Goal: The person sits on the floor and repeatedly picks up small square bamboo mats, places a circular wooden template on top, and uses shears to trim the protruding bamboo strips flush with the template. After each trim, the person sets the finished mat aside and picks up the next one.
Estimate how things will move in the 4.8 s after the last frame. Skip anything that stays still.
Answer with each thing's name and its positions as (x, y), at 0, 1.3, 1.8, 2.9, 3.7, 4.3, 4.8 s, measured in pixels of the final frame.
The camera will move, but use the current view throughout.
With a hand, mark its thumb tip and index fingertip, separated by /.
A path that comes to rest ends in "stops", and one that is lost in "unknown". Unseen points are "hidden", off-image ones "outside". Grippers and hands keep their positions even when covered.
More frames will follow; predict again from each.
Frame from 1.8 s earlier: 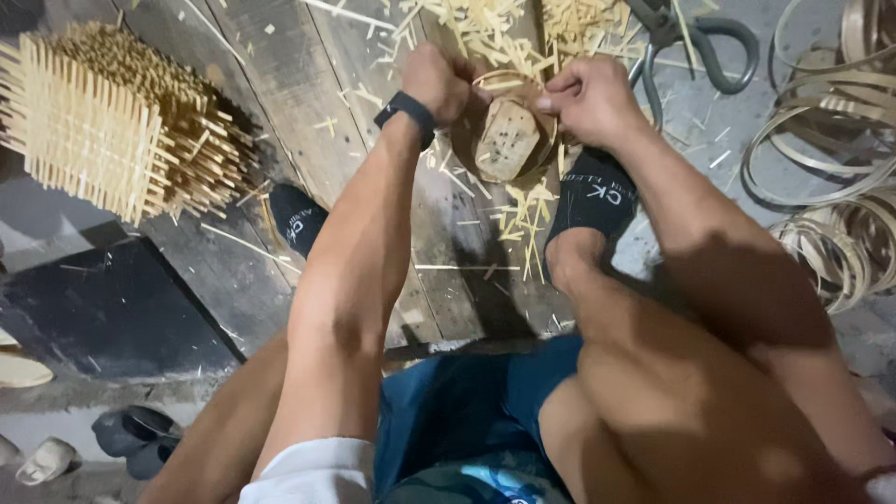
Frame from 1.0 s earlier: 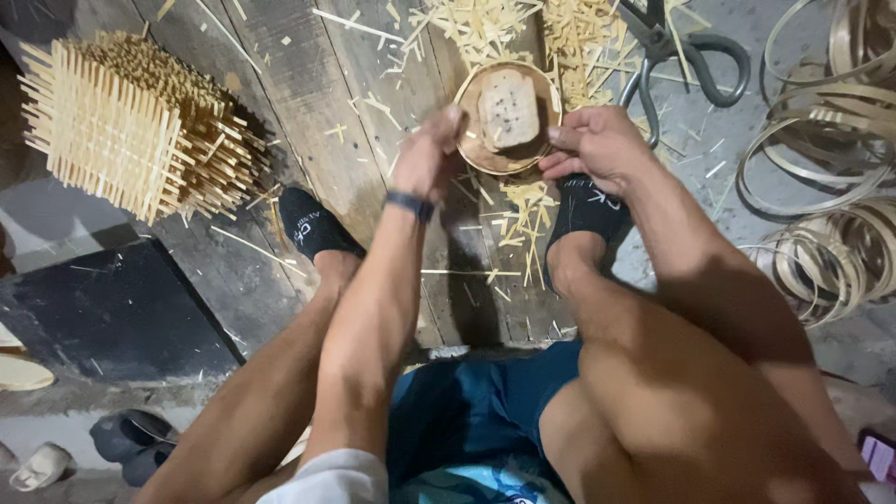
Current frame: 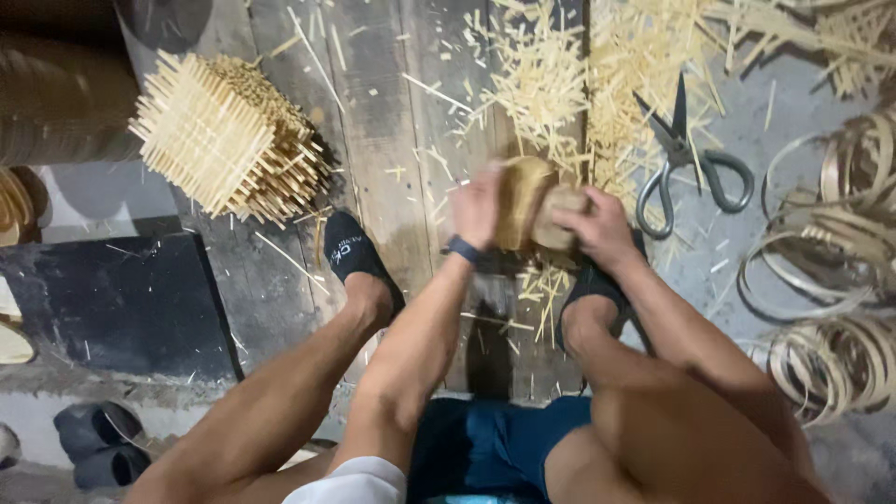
round wooden template with block handle: (552, 214) (524, 191) (524, 191) hidden hidden hidden hidden
woven bamboo mat: (202, 133) (202, 133) (185, 115) (504, 166) (530, 196) stops
woven bamboo mat: hidden hidden (207, 115) (504, 150) (375, 68) stops
left hand: (495, 165)/(504, 179) (203, 134)/(151, 152) (142, 148)/(145, 154) (440, 171)/(439, 168) (457, 185)/(435, 171) (488, 212)/(471, 198) (437, 184)/(418, 170)
right hand: (561, 215)/(562, 203) (564, 192)/(560, 194) (575, 191)/(571, 192) (583, 168)/(565, 164) (570, 200)/(580, 197) (604, 172)/(610, 173) (854, 2)/outside

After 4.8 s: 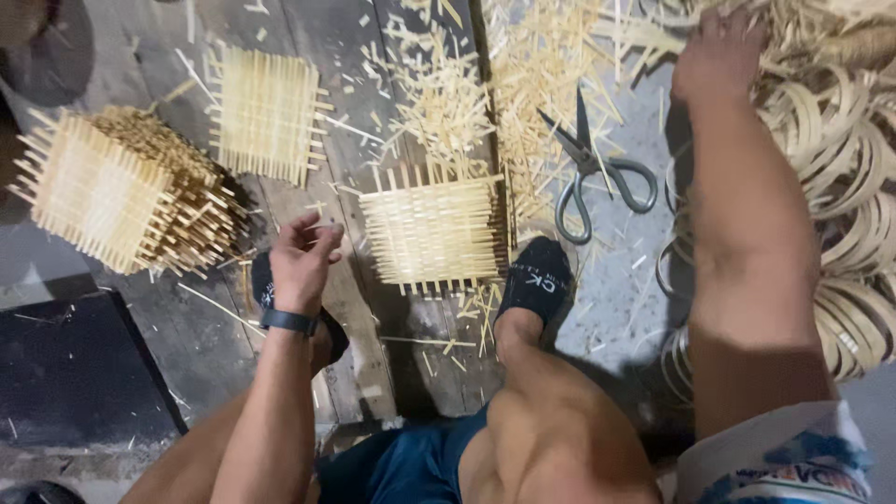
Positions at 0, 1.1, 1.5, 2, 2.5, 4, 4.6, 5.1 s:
thin bamboo ring: hidden (418, 311) (408, 284) (399, 257) (425, 220) (435, 235) stops
left hand: (338, 231)/(320, 217) (327, 174)/(390, 237) (361, 166)/(382, 155) (337, 190)/(329, 222) (372, 209)/(368, 207) (394, 233)/(384, 221) (428, 196)/(432, 190) (435, 184)/(430, 194)
right hand: (680, 39)/(692, 5) (368, 254)/(361, 241) (340, 230)/(360, 205) (435, 188)/(436, 226) (470, 208)/(477, 196) (472, 223)/(478, 210) (436, 273)/(440, 280) (460, 207)/(470, 216)

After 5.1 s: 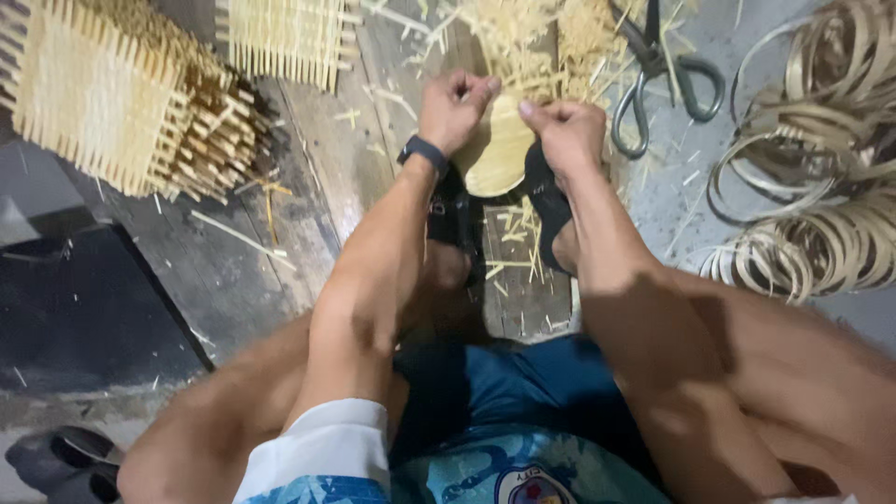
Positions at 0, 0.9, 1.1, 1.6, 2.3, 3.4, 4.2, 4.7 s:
large metal shears: (652, 62) (652, 62) (662, 80) (617, 96) (586, 79) (571, 75) (570, 69) (552, 77)
woven bamboo mat: (498, 143) (518, 114) (521, 102) (529, 105) (517, 105) (499, 84) (495, 81) (505, 97)
thin bamboo ring: (498, 143) (492, 109) (495, 106) (503, 114) (499, 111) (484, 96) (483, 93) (492, 106)
left hand: (499, 74)/(489, 88) (508, 155)/(486, 112) (529, 126)/(507, 84) (527, 144)/(497, 89) (492, 142)/(481, 82) (508, 129)/(463, 77) (494, 131)/(487, 73) (504, 150)/(522, 97)
right hand: (523, 103)/(532, 115) (629, 124)/(692, 69) (645, 122)/(667, 94) (613, 128)/(643, 94) (615, 98)/(627, 84) (597, 97)/(614, 86) (587, 92)/(623, 64) (589, 91)/(620, 70)

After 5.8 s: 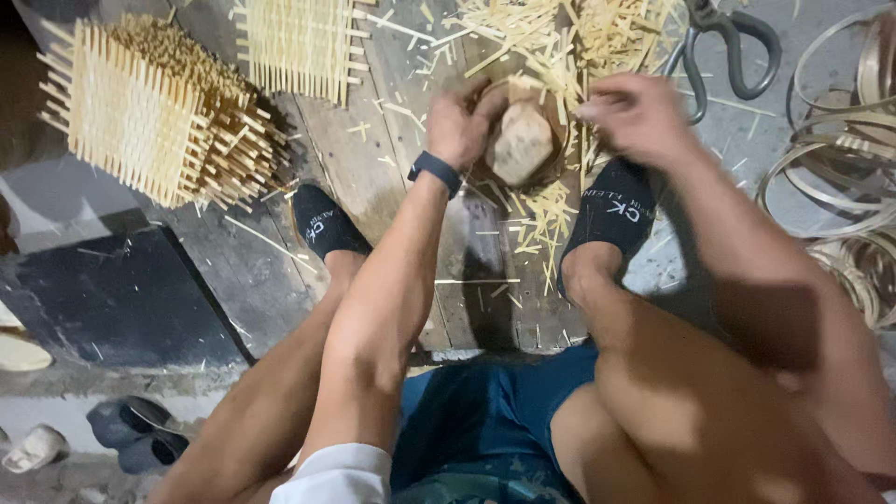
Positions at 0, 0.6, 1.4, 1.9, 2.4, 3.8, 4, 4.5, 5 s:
round wooden template with block handle: (519, 141) (531, 147) (517, 146) (511, 133) (506, 134) (560, 151) (520, 137) (492, 133) hidden
large metal shears: (706, 17) (706, 17) (706, 17) (677, 121) (647, 96) (714, 30) stops
woven bamboo mat: (300, 39) (300, 39) (300, 39) (300, 39) (300, 39) (300, 39) (300, 39) outside (484, 107)
left hand: (499, 97)/(494, 83) (505, 114)/(496, 103) (479, 161)/(489, 159) (473, 151)/(486, 146) (469, 147)/(481, 143) (443, 68)/(448, 74) (486, 115)/(489, 108) (361, 66)/(331, 56) (456, 196)/(465, 179)
right hand: (588, 115)/(595, 96) (577, 121)/(575, 122) (676, 89)/(725, 58) (670, 149)/(696, 129) (662, 123)/(681, 110) (585, 132)/(575, 126) (567, 112)/(541, 108) (554, 129)/(552, 137) (590, 98)/(568, 102)

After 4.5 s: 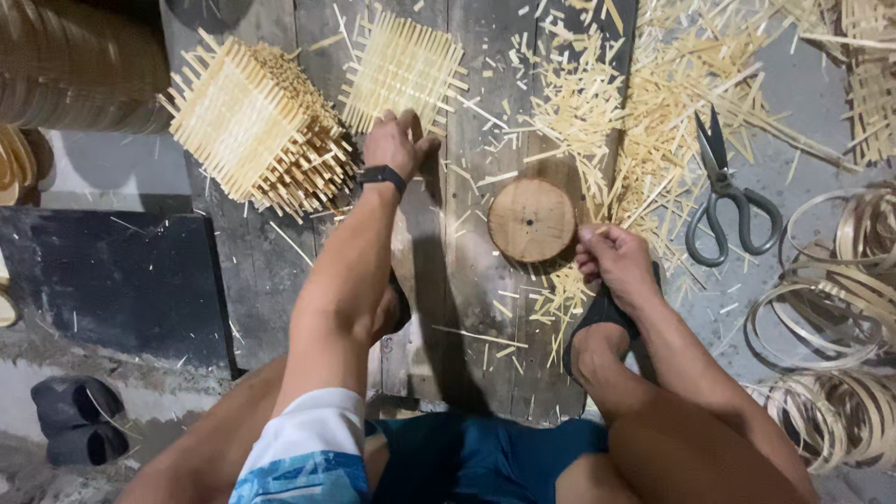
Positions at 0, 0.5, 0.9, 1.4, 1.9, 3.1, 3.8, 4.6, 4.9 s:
woven bamboo mat: (403, 76) (545, 202) (536, 220) (534, 231) (541, 233) stops
thin bamboo ring: hidden hidden hidden hidden hidden (603, 346) (560, 258) (538, 220) (540, 218)
bundle of bamboo rings: hidden hidden hidden hidden (867, 259) (764, 337) stops
left hand: (434, 141)/(411, 128) (493, 266)/(505, 253) (488, 224)/(466, 205) (473, 231)/(460, 212) (444, 199)/(425, 179) (530, 188)/(541, 260) (509, 176)/(515, 188) (492, 206)/(484, 195) (495, 204)/(487, 196)
right hand: (585, 231)/(580, 237) (624, 215)/(605, 214) (572, 233)/(579, 232) (681, 232)/(709, 216) (879, 282)/(882, 290) (578, 274)/(581, 263) (612, 206)/(608, 241) (582, 217)/(590, 208) (583, 211)/(592, 204)

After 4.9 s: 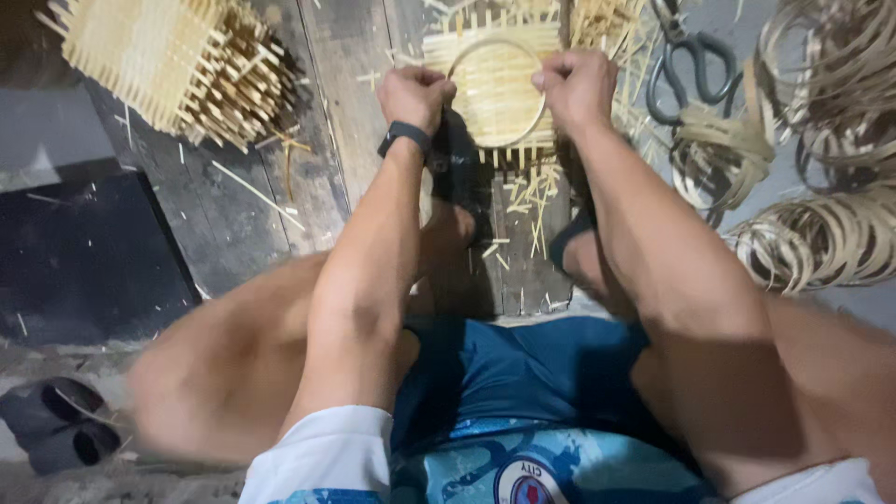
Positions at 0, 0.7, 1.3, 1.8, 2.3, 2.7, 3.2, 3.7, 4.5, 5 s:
round wooden template with block handle: hidden hidden hidden hidden hidden (487, 79) (507, 60) (506, 72) (517, 72) (515, 76)
large metal shears: (673, 31) (673, 31) (673, 31) (673, 31) (673, 31) (673, 31) (677, 26) (638, 84) (610, 59) (604, 60)
woven bamboo mat: (497, 87) (512, 86) (513, 91) (506, 90) (506, 84) (498, 72) (519, 32) (517, 49) (528, 50) (522, 56)
thin bamboo ring: (497, 92) (507, 97) (510, 104) (507, 101) (502, 88) (489, 79) (508, 57) (508, 69) (517, 70) (513, 75)
left hand: (449, 86)/(438, 80) (502, 47)/(497, 36) (499, 47)/(496, 38) (503, 27)/(495, 46) (505, 63)/(497, 40) (486, 139)/(480, 117) (527, 97)/(512, 48) (532, 104)/(494, 56) (517, 102)/(496, 42) (511, 111)/(514, 42)
right hand: (539, 75)/(546, 65) (494, 146)/(498, 169) (495, 149)/(495, 158) (533, 58)/(543, 71) unknown

